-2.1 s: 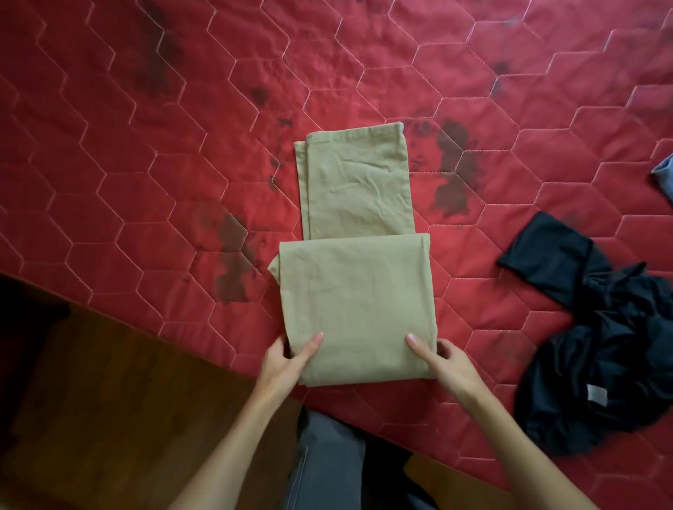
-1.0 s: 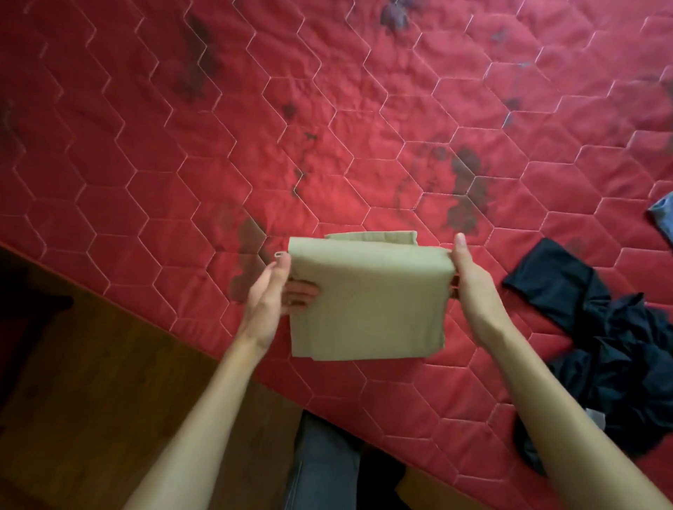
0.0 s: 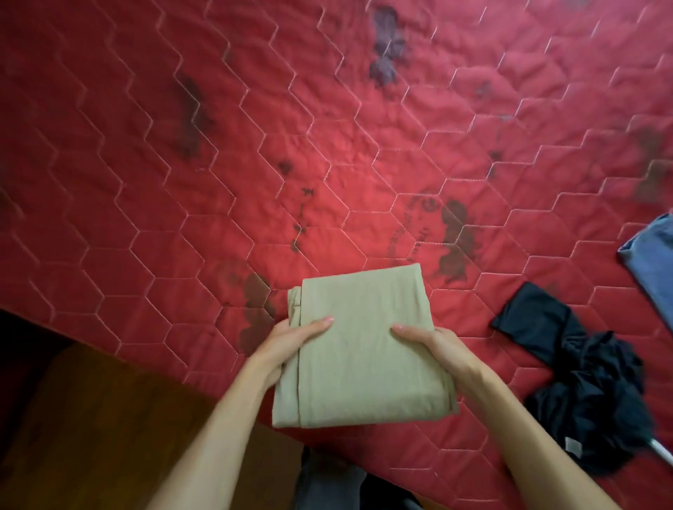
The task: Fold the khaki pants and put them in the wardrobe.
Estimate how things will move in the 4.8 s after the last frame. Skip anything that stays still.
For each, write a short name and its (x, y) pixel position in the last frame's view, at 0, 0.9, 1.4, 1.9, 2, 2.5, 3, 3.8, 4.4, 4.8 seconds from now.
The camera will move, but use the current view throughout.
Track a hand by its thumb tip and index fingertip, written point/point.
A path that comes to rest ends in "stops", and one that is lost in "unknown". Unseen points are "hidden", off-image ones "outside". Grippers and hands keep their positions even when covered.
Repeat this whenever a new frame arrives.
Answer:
khaki pants: (364, 347) hidden hidden hidden hidden hidden hidden hidden outside outside

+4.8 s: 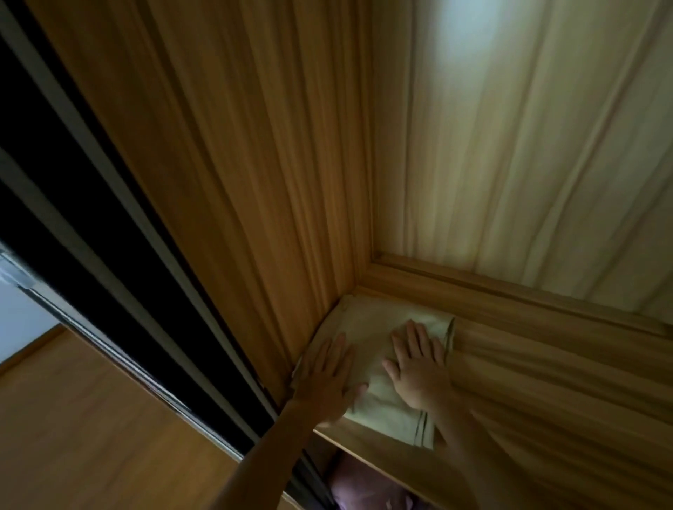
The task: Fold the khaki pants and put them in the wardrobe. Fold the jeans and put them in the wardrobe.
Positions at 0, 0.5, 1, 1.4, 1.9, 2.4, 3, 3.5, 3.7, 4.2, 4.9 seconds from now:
khaki pants: (379, 363) (379, 339) (379, 339) (379, 339) hidden hidden hidden hidden hidden hidden hidden
left hand: (365, 381)/(350, 345) (326, 400)/(319, 394) outside outside outside outside outside outside outside outside unknown
right hand: (386, 355)/(396, 327) (361, 406)/(356, 397) outside outside outside outside outside outside outside outside outside

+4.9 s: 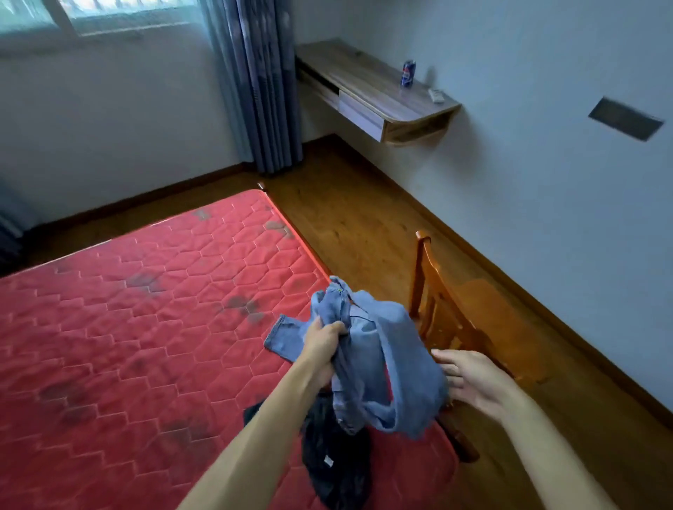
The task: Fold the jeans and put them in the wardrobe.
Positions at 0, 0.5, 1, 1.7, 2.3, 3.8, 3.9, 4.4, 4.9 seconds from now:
blue jeans: (370, 358) (291, 350) (199, 296) (157, 218) (168, 272) (266, 248) (263, 248) (132, 262) (58, 273)
left hand: (346, 339)/(353, 323) (221, 456)/(211, 467) outside outside outside (8, 278)/(29, 269) outside outside outside
right hand: (429, 350)/(421, 357) (224, 358)/(228, 352) (45, 396)/(59, 325) outside outside unknown

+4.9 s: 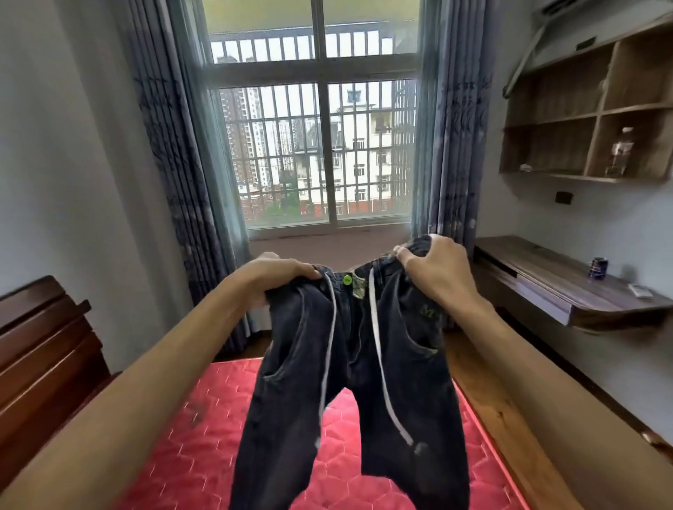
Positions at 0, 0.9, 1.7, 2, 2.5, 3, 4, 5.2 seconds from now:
blue jeans: (352, 363) (352, 363) (257, 352) (207, 311) (156, 350) outside outside outside
left hand: (322, 278)/(305, 284) (291, 280)/(305, 279) (224, 274)/(218, 264) (158, 234)/(158, 222) (103, 317)/(113, 307) outside outside outside
right hand: (398, 246)/(413, 259) (363, 254)/(351, 245) (289, 276)/(289, 268) (228, 238)/(229, 227) (200, 318)/(197, 304) outside outside outside

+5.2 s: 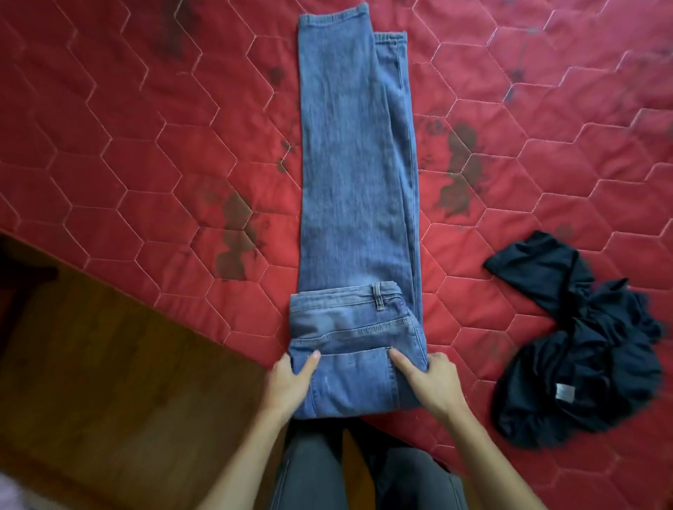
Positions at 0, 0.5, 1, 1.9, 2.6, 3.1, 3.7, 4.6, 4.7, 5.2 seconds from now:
blue jeans: (357, 247) (360, 249) (360, 190) (357, 245) (346, 136) (352, 245) (351, 251) (348, 312) (330, 324) hidden
left hand: (318, 355)/(308, 365) (317, 355)/(290, 339) (291, 207)/(298, 228) (300, 269)/(292, 286) (312, 105)/(277, 116) (327, 223)/(314, 247) (338, 256)/(345, 215) (311, 310)/(302, 302) (302, 322)/(292, 311) unknown
right hand: (390, 348)/(401, 375) (414, 355)/(435, 336) (410, 230)/(415, 218) (406, 272)/(420, 266) (373, 126)/(413, 118) (375, 251)/(384, 254) (352, 262)/(350, 224) (400, 290)/(423, 293) (374, 360)/(428, 253) unknown

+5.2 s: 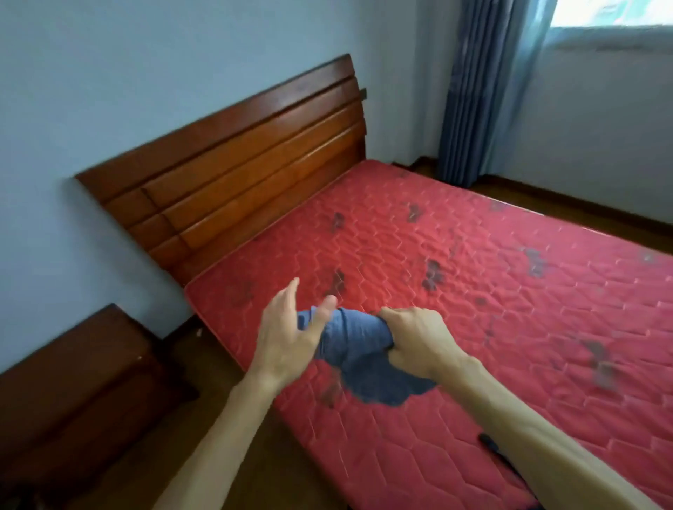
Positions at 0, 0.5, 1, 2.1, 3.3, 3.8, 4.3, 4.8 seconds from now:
blue jeans: (363, 355) (188, 392) outside outside outside outside outside outside
left hand: (336, 302)/(300, 275) (194, 353)/(170, 333) outside outside unknown
right hand: (391, 347)/(384, 331) (216, 360)/(226, 315) (31, 273)/(14, 310) outside outside outside outside outside

